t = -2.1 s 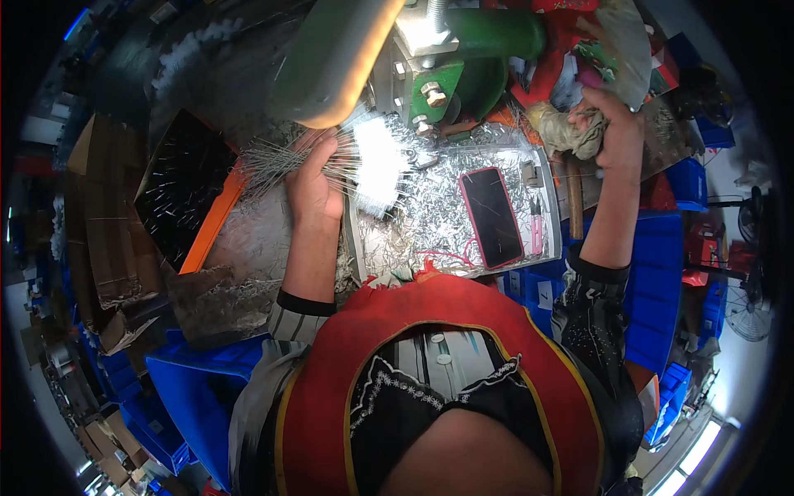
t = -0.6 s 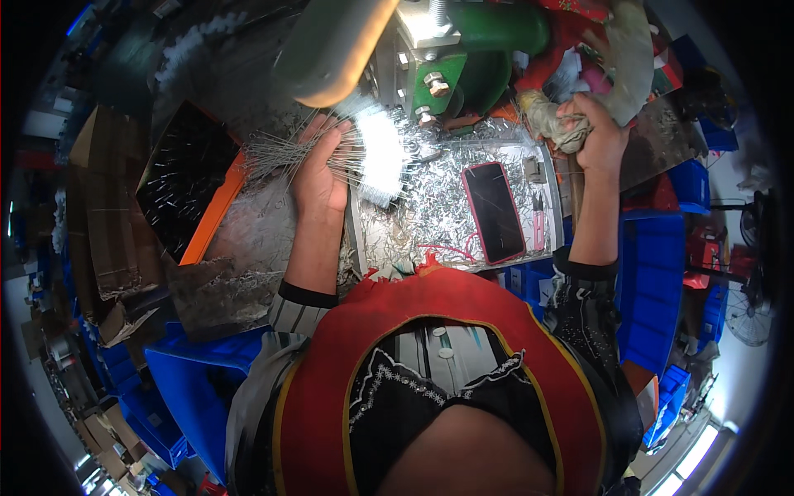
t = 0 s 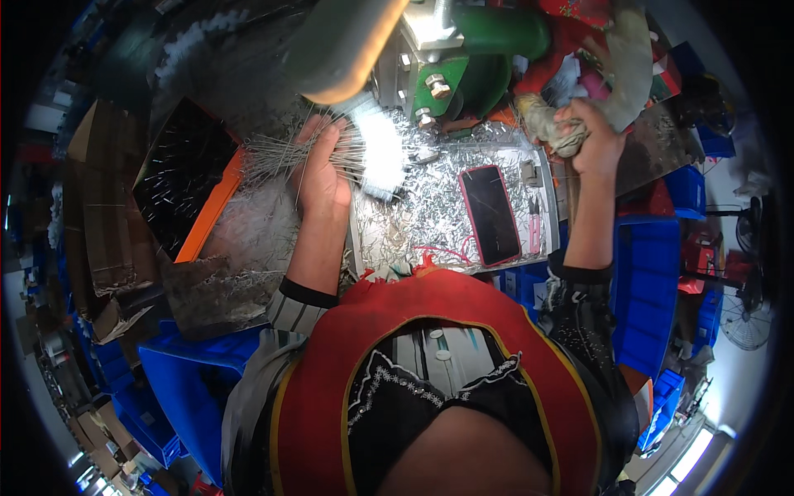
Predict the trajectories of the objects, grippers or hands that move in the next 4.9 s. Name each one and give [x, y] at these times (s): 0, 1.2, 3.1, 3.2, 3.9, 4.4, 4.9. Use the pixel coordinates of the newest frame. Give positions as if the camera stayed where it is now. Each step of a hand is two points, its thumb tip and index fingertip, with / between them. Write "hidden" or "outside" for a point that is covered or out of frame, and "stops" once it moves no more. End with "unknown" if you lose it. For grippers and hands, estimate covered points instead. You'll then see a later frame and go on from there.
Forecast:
cloth-wrapped press lever: [608, 117] [613, 112] [613, 106] [613, 106] [614, 104] [609, 112] [626, 98]
right hand: [574, 106]/[570, 106] [584, 97]/[576, 101] [585, 91]/[584, 89] [584, 92]/[583, 89] [586, 90]/[584, 92] [577, 99]/[571, 97] [594, 84]/[592, 88]

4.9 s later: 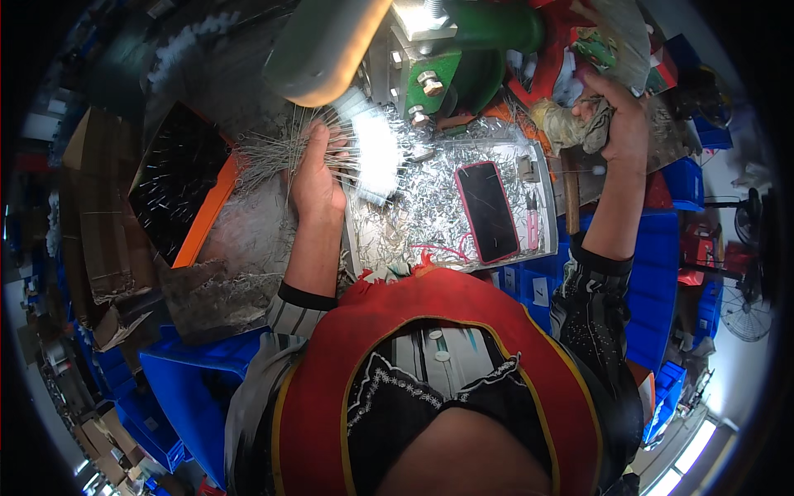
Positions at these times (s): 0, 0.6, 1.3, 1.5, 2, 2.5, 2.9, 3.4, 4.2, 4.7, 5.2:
cloth-wrapped press lever: [623, 92] [618, 97] [615, 96] [606, 101] [616, 92] [609, 101] [601, 115] [620, 90] [609, 100] [608, 105] [601, 112]
left hand: [321, 128]/[323, 122] [319, 129]/[316, 121] [319, 127]/[312, 117] [319, 124]/[312, 115] [317, 119]/[307, 112] [316, 118]/[304, 111] [317, 116]/[305, 108] [309, 110]/[299, 106] [336, 125]/[324, 110] [324, 130]/[307, 117] [328, 128]/[309, 116]
right hand: [591, 78]/[588, 82] [586, 80]/[583, 87] [583, 80]/[582, 86] [572, 89]/[572, 90] [585, 78]/[583, 83] [577, 87]/[575, 90] [561, 98]/[559, 97] [589, 73]/[586, 79] [575, 86]/[573, 87] [575, 90]/[571, 89] [565, 94]/[565, 95]

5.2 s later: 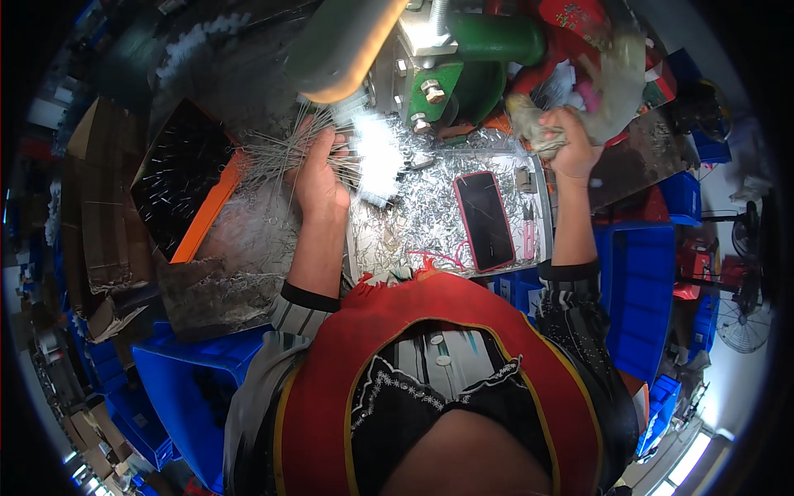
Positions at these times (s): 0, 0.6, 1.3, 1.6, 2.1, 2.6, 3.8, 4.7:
cloth-wrapped press lever: [597, 124] [605, 111] [616, 105] [599, 128] [613, 104] [606, 114] [600, 125] [615, 105]
left hand: [331, 133]/[313, 120] [328, 131]/[311, 121] [321, 126]/[310, 119] [319, 121]/[309, 115] [313, 116]/[306, 113] [337, 138]/[332, 126] [337, 131]/[331, 122] [340, 127]/[330, 118]
right hand: [562, 107]/[562, 108] [575, 99]/[574, 102] [584, 91]/[582, 102] [561, 110]/[556, 115] [584, 91]/[580, 99] [574, 101]/[571, 102] [560, 111]/[557, 108] [579, 92]/[577, 100]

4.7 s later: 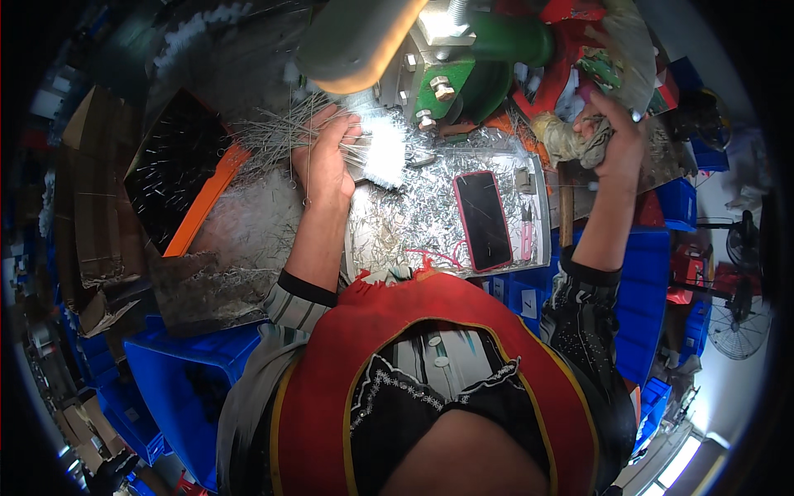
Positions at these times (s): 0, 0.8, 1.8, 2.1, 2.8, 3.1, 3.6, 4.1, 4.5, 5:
cloth-wrapped press lever: [622, 112] [612, 112] [610, 125] [611, 123] [615, 117] [612, 119] [611, 123] [614, 121] [610, 124] [616, 119]
left hand: [341, 121]/[331, 111] [335, 116]/[325, 104] [352, 125]/[347, 107] [332, 124]/[329, 115] [319, 122]/[309, 117] [318, 123]/[307, 118] [327, 126]/[324, 117] [342, 125]/[338, 112] [345, 123]/[338, 107] [340, 128]/[331, 112]

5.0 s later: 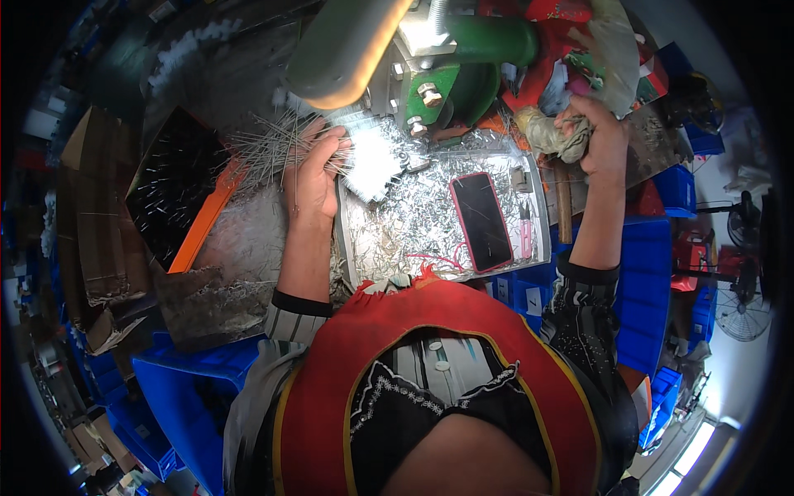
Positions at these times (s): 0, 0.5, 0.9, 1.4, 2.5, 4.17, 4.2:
cloth-wrapped press lever: [607, 112] [592, 127] [606, 110] [595, 127] [604, 113] stops
right hand: [578, 96]/[574, 98] [553, 113]/[552, 111] [575, 96]/[575, 96] [558, 110]/[556, 114] [573, 98]/[570, 100] stops

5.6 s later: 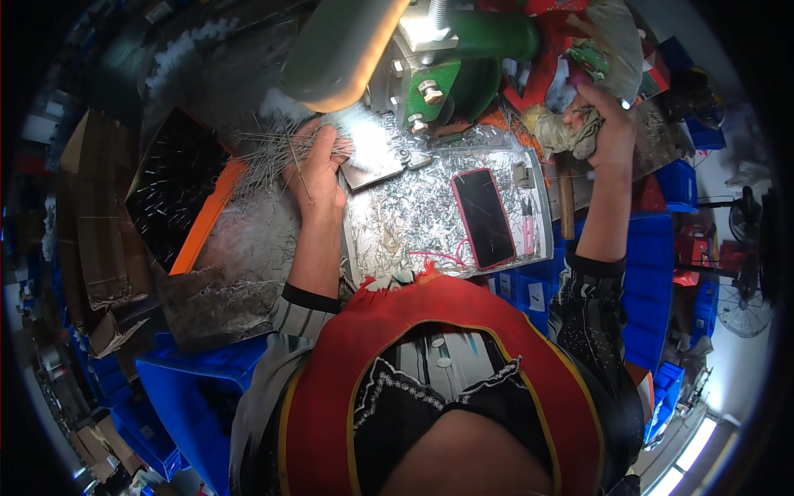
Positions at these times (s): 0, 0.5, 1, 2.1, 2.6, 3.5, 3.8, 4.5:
cloth-wrapped press lever: [613, 103] [610, 105] [612, 107] [603, 117] [609, 110] [608, 109] [609, 111] [613, 105]
right hand: [584, 90]/[581, 93] [581, 92]/[579, 93] [582, 93]/[578, 92] [570, 101]/[568, 105] [578, 95]/[575, 95] [579, 94]/[576, 97] [582, 95]/[576, 95] [583, 90]/[580, 91]

